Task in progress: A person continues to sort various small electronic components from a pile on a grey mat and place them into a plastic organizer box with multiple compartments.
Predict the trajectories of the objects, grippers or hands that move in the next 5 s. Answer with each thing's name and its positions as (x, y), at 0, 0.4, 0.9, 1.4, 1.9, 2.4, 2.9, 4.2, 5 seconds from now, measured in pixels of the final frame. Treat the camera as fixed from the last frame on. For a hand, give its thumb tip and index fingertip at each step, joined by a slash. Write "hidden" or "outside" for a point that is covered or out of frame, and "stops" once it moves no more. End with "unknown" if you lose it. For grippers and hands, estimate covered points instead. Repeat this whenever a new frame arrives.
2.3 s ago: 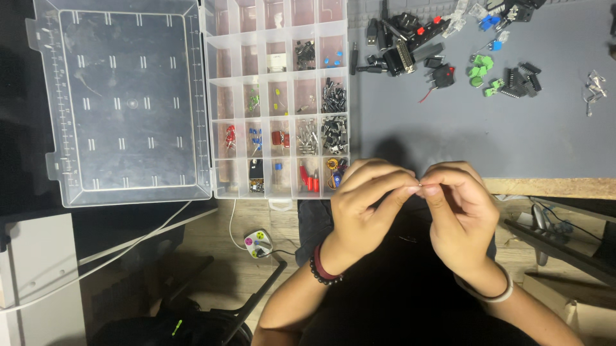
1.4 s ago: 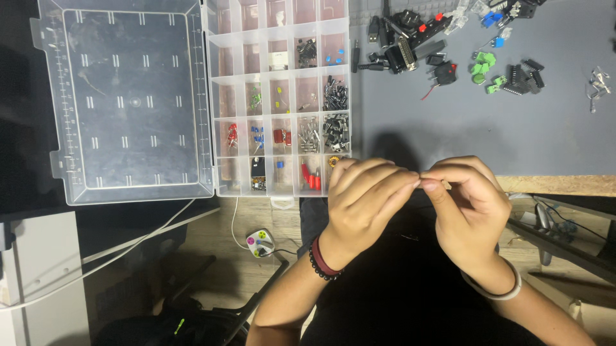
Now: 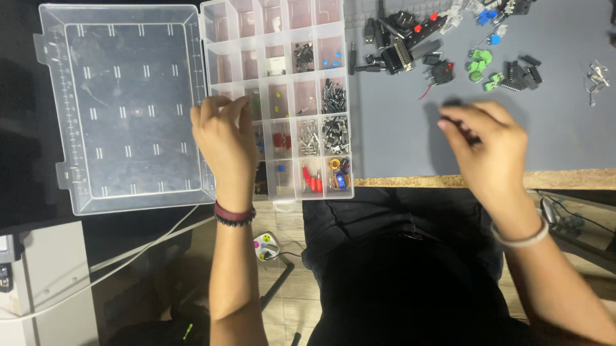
short red wire: (425, 92) (425, 109) (425, 129) (406, 158) (410, 180) (403, 181) (404, 175) (400, 171) (394, 169)
left hand: (242, 104)/(247, 97) (325, 144)/(316, 132) (393, 164)/(389, 148) (397, 160)/(403, 159) (403, 180)/(408, 192) (400, 177)/(406, 182) (399, 171)/(404, 181) (392, 165)/(396, 168) (388, 165)/(392, 164)
right hand: (443, 122)/(442, 111) (426, 101)/(425, 98) (436, 131)/(430, 131) (427, 149)/(421, 153) (429, 160)/(426, 165) (419, 171)/(415, 170) (417, 169)/(416, 171) (417, 166)/(417, 164) (437, 165)/(415, 162)

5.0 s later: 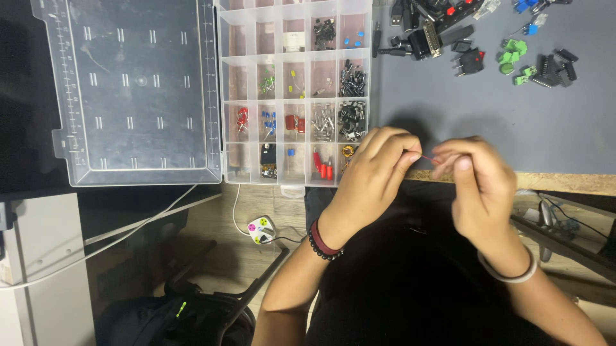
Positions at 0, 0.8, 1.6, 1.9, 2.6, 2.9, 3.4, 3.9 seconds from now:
short red wire: (426, 158) (421, 157) (402, 153) (407, 158) (396, 160) (382, 160) (308, 155) (250, 152)
left hand: (412, 153)/(415, 152) (410, 154)/(413, 153) (389, 149)/(391, 154) (395, 154)/(397, 157) (383, 159)/(385, 158) (374, 160)/(378, 162) (335, 163)/(343, 162) (240, 155)/(242, 159)
right hand: (464, 157)/(438, 153) (427, 160)/(427, 164) (410, 158)/(415, 150) (416, 160)/(419, 158) (400, 168)/(404, 156) (394, 163)/(390, 159) (407, 166)/(414, 221) (421, 175)/(426, 206)

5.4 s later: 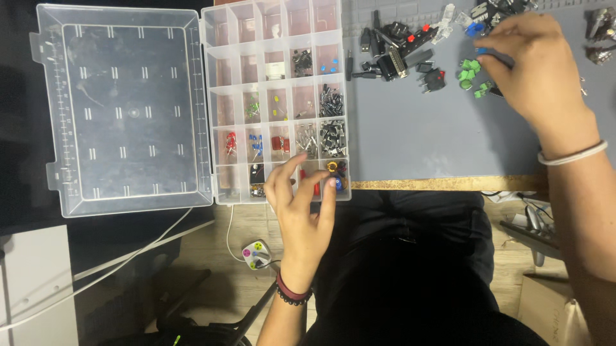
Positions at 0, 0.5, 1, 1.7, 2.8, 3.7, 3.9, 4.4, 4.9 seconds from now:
small blue LED: (480, 51) hidden hidden (407, 171) (399, 177) (402, 178) (401, 181) (401, 180) (396, 185)
left hand: (329, 181)/(329, 175) (331, 181)/(333, 176) (363, 178)/(365, 166) (402, 175)/(404, 170) (389, 181)/(399, 175) (396, 183)/(398, 178) (390, 186)/(396, 179) (394, 183)/(394, 177) (390, 189)/(392, 183)
right hand: (484, 58)/(477, 41) (488, 62)/(493, 51) (477, 97)/(465, 112) (413, 169)/(407, 169) (401, 175)/(399, 174) (407, 175)/(407, 173) (407, 180)/(407, 179) (405, 180)/(408, 178) (402, 188)/(402, 189)

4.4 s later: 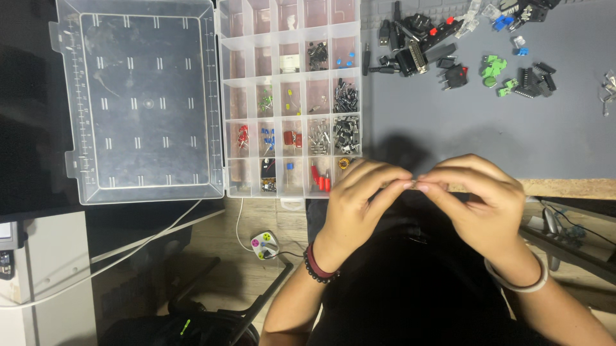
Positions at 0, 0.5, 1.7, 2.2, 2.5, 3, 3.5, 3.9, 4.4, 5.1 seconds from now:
small component with bent metal leads: hidden hidden hidden hidden hidden hidden (439, 145) (430, 128) (422, 126) (429, 145)
tiny silver leaded component: hidden hidden hidden hidden hidden hidden (445, 144) (435, 128) (440, 119) (447, 114)
left hand: (406, 184)/(407, 178) (402, 190)/(404, 184) (262, 145)/(254, 133) (350, 163)/(350, 149) (377, 173)/(379, 166) (371, 170)/(372, 160) (431, 158)/(429, 136) (427, 129)/(430, 123) (416, 128)/(420, 123) (423, 150)/(426, 145)
right hand: (418, 181)/(421, 179) (414, 189)/(415, 191) (508, 171)/(507, 167) outside (601, 102)/(608, 99) outside (448, 140)/(446, 140) (433, 132)/(434, 121) (442, 122)/(446, 115) (432, 153)/(427, 147)

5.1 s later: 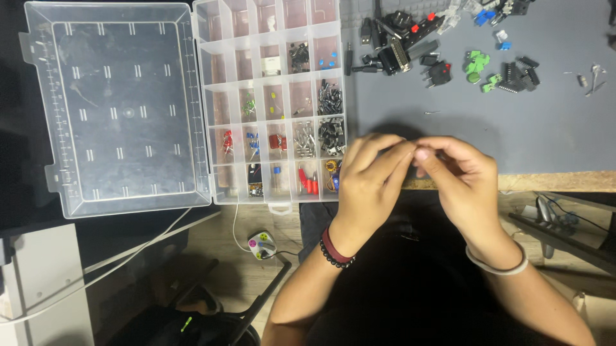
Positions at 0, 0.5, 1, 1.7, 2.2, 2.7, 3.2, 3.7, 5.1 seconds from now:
small component with bent metal leads: (416, 145) (414, 155) (415, 157) (411, 169) (411, 181) (391, 196) (396, 177) (404, 172) (400, 177)
left hand: (409, 151)/(412, 146) (411, 161)/(413, 155) (409, 165)/(402, 149) (404, 169)/(406, 163) (404, 180)/(408, 174) (389, 195)/(390, 200) (390, 169)/(394, 165) (397, 173)/(396, 168) (396, 180)/(400, 162)
right hand: (419, 152)/(414, 146) (430, 151)/(419, 159) (433, 150)/(423, 154) (417, 168)/(414, 164) (412, 178)/(410, 184) (395, 205)/(393, 207) (397, 187)/(401, 171) (413, 168)/(410, 175) (404, 179)/(401, 182)

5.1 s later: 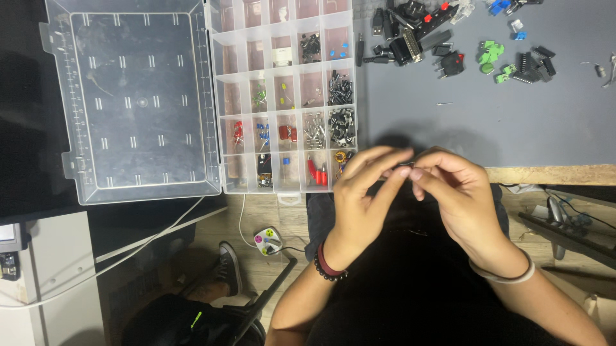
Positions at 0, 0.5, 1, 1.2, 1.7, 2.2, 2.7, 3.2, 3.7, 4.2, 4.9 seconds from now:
small component with bent metal leads: (409, 167) (406, 177) (412, 181) (410, 181) (406, 179) (404, 184) (408, 186) (406, 176) stops
left hand: (405, 169)/(409, 152) (404, 171)/(408, 169) (418, 193)/(412, 168) (416, 192)/(411, 169) (409, 181)/(405, 172) (402, 178)/(401, 172) (402, 184)/(405, 181) (404, 177)/(400, 165) (402, 174)/(400, 174) (397, 180)/(402, 179) (390, 183)/(398, 178)
right hand: (413, 170)/(410, 174) (412, 178)/(403, 183) (415, 178)/(402, 180) (413, 179)/(400, 181) (409, 179)/(400, 185) (406, 188)/(401, 192) (411, 186)/(413, 193) (417, 178)/(413, 187) (409, 186)/(406, 190) (407, 179)/(405, 176) (408, 180)/(407, 183)

